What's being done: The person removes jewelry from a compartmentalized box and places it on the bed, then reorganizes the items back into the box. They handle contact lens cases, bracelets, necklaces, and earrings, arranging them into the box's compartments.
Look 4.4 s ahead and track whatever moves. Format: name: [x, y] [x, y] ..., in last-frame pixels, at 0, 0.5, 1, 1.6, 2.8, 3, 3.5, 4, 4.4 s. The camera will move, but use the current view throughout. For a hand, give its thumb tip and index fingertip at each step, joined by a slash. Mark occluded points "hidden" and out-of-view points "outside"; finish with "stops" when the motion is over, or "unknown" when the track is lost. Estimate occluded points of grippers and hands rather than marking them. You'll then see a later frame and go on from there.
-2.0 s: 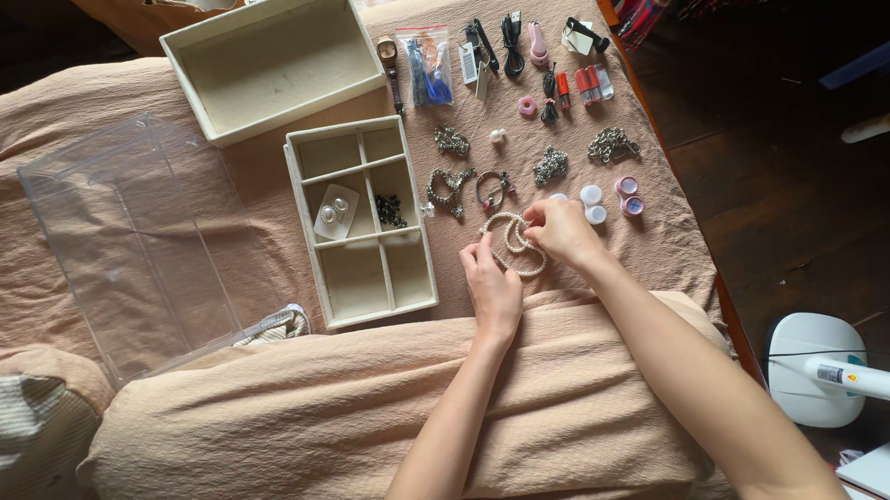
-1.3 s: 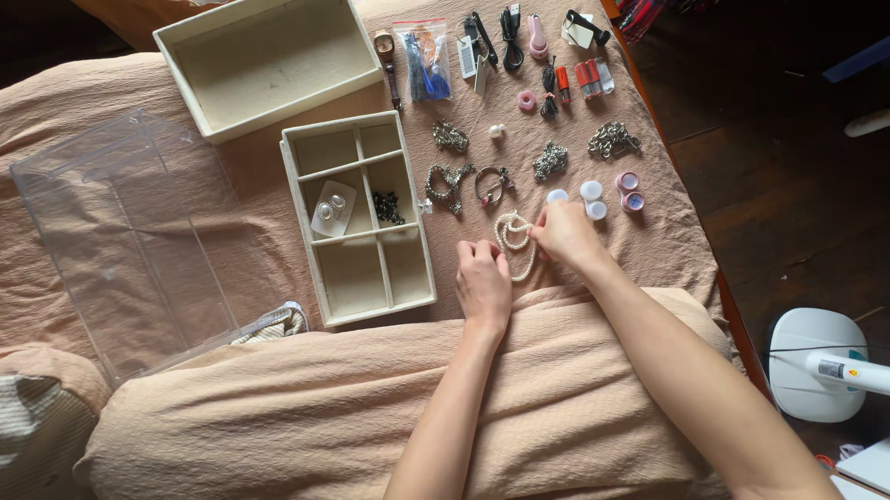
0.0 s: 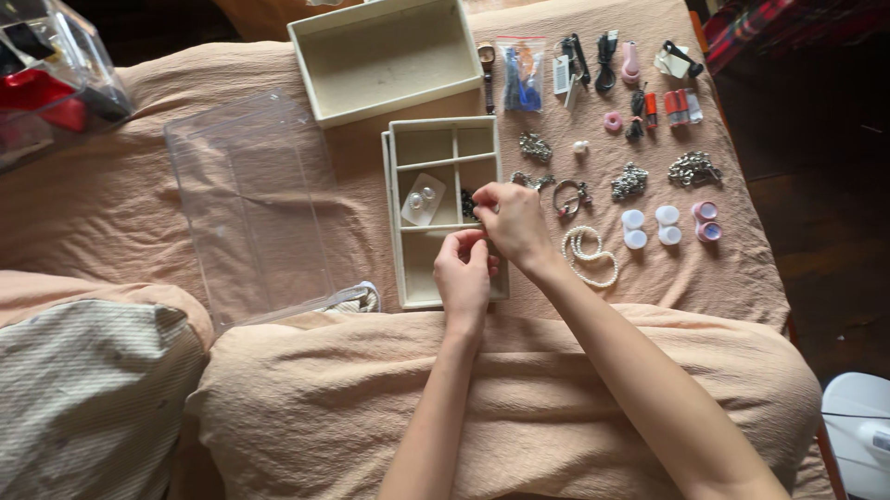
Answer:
black bead necklace: [467, 203] [465, 210] [487, 205] [575, 190] [538, 247] stops
left hand: [482, 238]/[485, 232] [472, 239]/[478, 236] [476, 237]/[465, 216] [523, 218]/[525, 207] [545, 288]/[536, 255] [545, 287]/[528, 254] [485, 234]/[485, 216] [417, 201]/[399, 186] [425, 197]/[410, 198]
right hand: [476, 203]/[475, 194] [465, 207]/[471, 203] [512, 190]/[514, 187] [644, 171]/[644, 166] [567, 248]/[544, 233] [564, 234]/[554, 222] [523, 229]/[519, 218] [445, 202]/[443, 195] [440, 199]/[437, 196]

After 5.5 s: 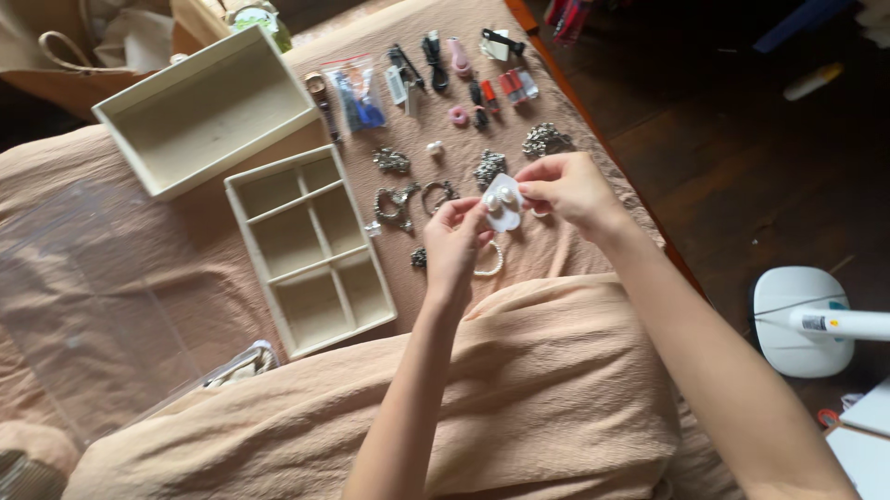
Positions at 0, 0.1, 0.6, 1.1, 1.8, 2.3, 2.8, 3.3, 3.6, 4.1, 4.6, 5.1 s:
card of pearl earrings: [502, 203] [529, 203] [560, 235] [557, 240] [539, 249] stops
left hand: [481, 203]/[484, 200] [516, 206]/[510, 203] [533, 243]/[536, 235] [531, 250]/[529, 240] [441, 248]/[445, 230] [403, 279]/[395, 247] [393, 302]/[398, 294] [465, 274]/[458, 258] [484, 273]/[476, 255] [392, 275]/[389, 262] [290, 251]/[259, 219] [253, 266]/[209, 246]
right hand: [518, 186]/[514, 186] [551, 189]/[546, 186] [586, 230]/[585, 228] [588, 236]/[589, 231] [493, 220]/[489, 213] [389, 257]/[380, 249] [423, 234]/[418, 227] [677, 153]/[681, 143] [810, 172]/[836, 135] [471, 197]/[462, 188] [339, 229]/[319, 190] [348, 230]/[367, 182]

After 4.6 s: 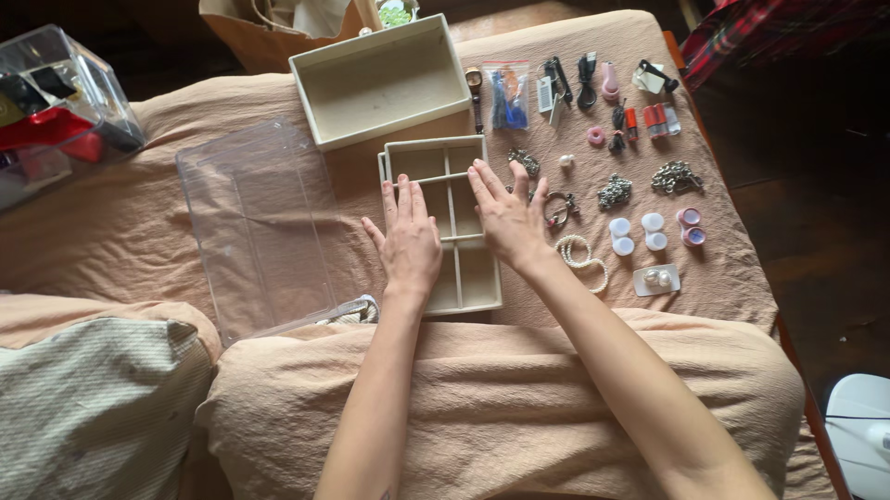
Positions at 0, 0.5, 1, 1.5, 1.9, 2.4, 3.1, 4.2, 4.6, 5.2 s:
black bead necklace: [533, 257] [533, 257] [533, 257] [533, 257] [533, 257] [533, 256] [534, 255] [540, 252] [496, 243] [474, 260]
left hand: [432, 216]/[414, 181] [405, 221]/[373, 192] [389, 275]/[397, 266] [404, 281]/[397, 271] [400, 281]/[393, 273] [430, 275]/[431, 260] [539, 283]/[519, 251] [534, 274]/[540, 240] [477, 268]/[493, 233] [462, 273]/[466, 252]
right hand: [478, 209]/[472, 169] [493, 212]/[522, 173] [495, 253]/[510, 223] [494, 254]/[499, 232] [488, 250]/[494, 230] [522, 245]/[520, 235] [558, 253]/[559, 239] [556, 255]/[551, 241] [514, 248]/[505, 233] [485, 258]/[472, 247]

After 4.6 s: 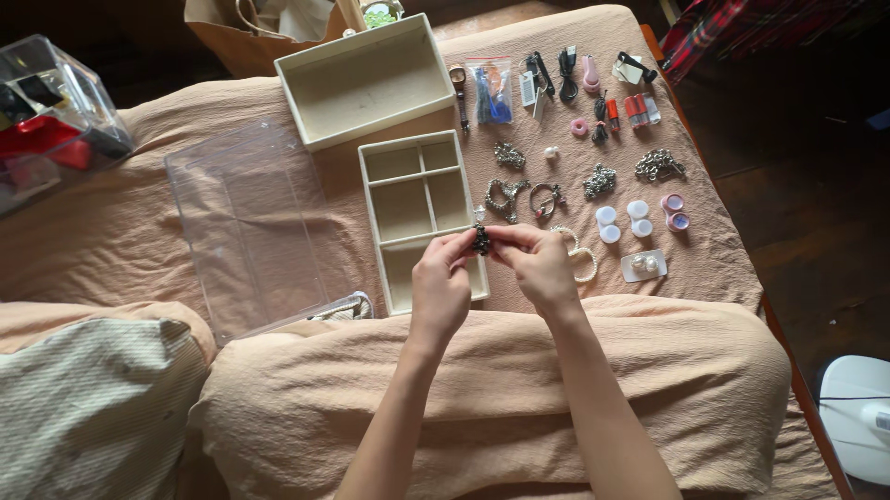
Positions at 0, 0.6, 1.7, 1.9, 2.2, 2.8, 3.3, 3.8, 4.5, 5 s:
white pearl necklace: [577, 256] [577, 256] [554, 252] [562, 254] [562, 253] [571, 245] [569, 248] [560, 244] [499, 232] [428, 248]
black bead necklace: [481, 240] [460, 258] stops
left hand: [459, 263]/[473, 229] [447, 270]/[450, 249] [517, 267]/[521, 244] [534, 275]/[539, 261] [532, 271]/[540, 253] [571, 249]/[557, 231] [573, 258]/[570, 254] [563, 257]/[561, 245] [498, 244]/[500, 230] [421, 256]/[421, 236]
right hand: [495, 243]/[486, 228] [468, 254]/[456, 244] [569, 262]/[561, 248] [586, 257]/[582, 246] [584, 265]/[585, 251] [580, 267]/[601, 252] [575, 254]/[578, 247] [568, 250]/[565, 240] [503, 241]/[499, 227] [432, 252]/[428, 241]

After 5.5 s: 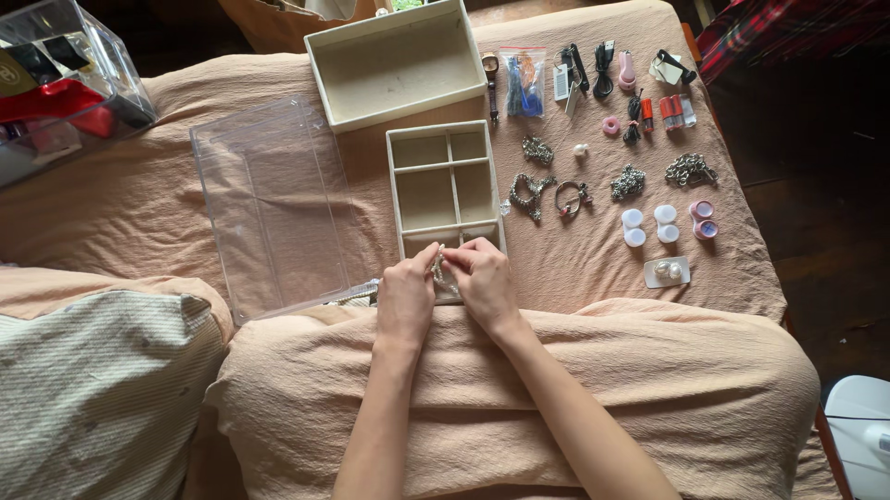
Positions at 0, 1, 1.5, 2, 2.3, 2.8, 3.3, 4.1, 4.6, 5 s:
silver charm bracelet: [530, 193] [530, 193] [530, 193] [536, 188] [536, 191] [533, 204] [535, 211] [538, 224] [499, 216] [481, 190]
left hand: [430, 270]/[436, 242] [438, 262]/[440, 257] [545, 256]/[545, 212] [562, 222]/[558, 185] [559, 220]/[558, 205] [558, 229]/[555, 222] [576, 242]/[584, 217] [553, 224]/[544, 211] [499, 218]/[491, 199] [475, 197]/[471, 178]
right hand: [446, 262]/[444, 249] [461, 269]/[462, 262] [554, 222]/[554, 215] [573, 218]/[573, 208] [577, 217]/[576, 208] [573, 218]/[568, 211] [590, 210]/[567, 209] [562, 231]/[552, 222] [518, 222]/[511, 209] [498, 196]/[497, 184]

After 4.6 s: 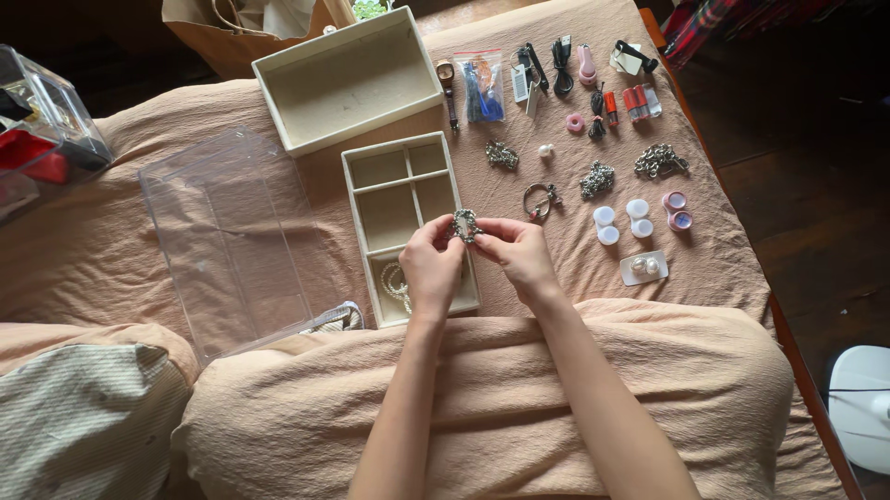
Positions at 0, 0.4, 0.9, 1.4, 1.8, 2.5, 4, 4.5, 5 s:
silver charm bracelet: [466, 226] [443, 202] [443, 214] [446, 207] [447, 209] [448, 212] [448, 212] hidden hidden
bunched silver chain: [597, 179] [597, 179] [597, 179] [597, 179] [597, 179] [597, 179] [564, 176] [459, 192] [391, 222]
left hand: [457, 233]/[449, 214] [430, 214]/[425, 195] [431, 224]/[421, 210] [448, 220]/[439, 208] [482, 205]/[480, 192] [580, 213]/[581, 189] [557, 189]/[560, 160] [445, 209]/[446, 179] [369, 227]/[371, 207]
right hand: [478, 234]/[472, 221] [456, 210]/[454, 198] [443, 206]/[444, 195] [453, 209]/[447, 204] [488, 195]/[483, 186] [638, 177]/[640, 166] [579, 167]/[571, 157] [467, 184]/[458, 172] [397, 217]/[388, 204]

